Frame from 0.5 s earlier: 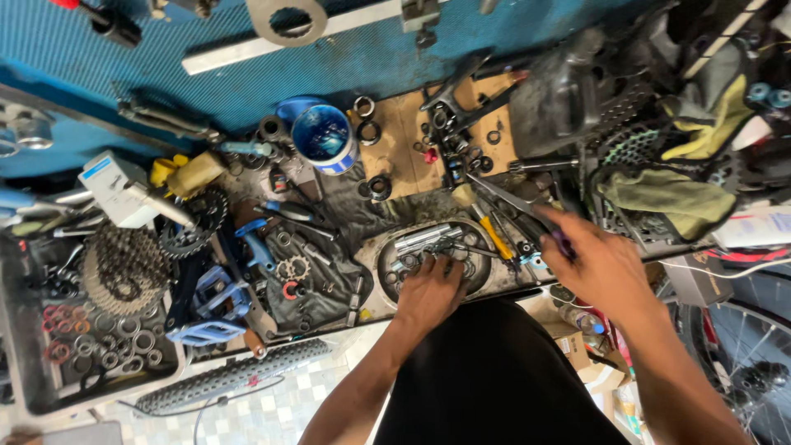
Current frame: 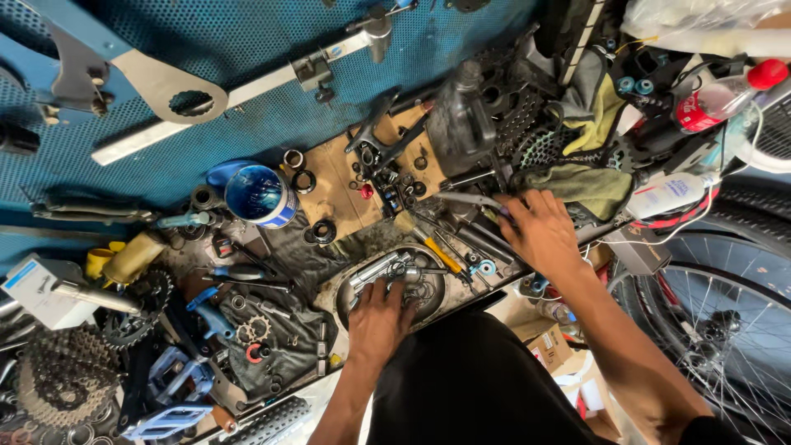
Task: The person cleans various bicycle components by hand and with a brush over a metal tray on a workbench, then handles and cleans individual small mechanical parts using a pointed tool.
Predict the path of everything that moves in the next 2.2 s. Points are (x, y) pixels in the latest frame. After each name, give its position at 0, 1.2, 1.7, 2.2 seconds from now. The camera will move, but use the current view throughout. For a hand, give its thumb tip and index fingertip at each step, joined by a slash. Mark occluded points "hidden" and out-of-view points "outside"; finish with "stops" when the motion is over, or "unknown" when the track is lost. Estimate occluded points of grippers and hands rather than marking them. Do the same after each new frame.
purple-handled scissors: (482, 201) hidden (458, 224) (458, 224)
black plastic jug: (461, 121) (458, 176) (442, 302) (432, 303)
left hand: (413, 303)/(402, 284) (365, 263)/(343, 227) (407, 306)/(408, 264) (390, 306)/(376, 275)
right hand: (501, 220)/(501, 196) (490, 152)/(519, 154) (444, 301)/(470, 277) (436, 307)/(455, 276)

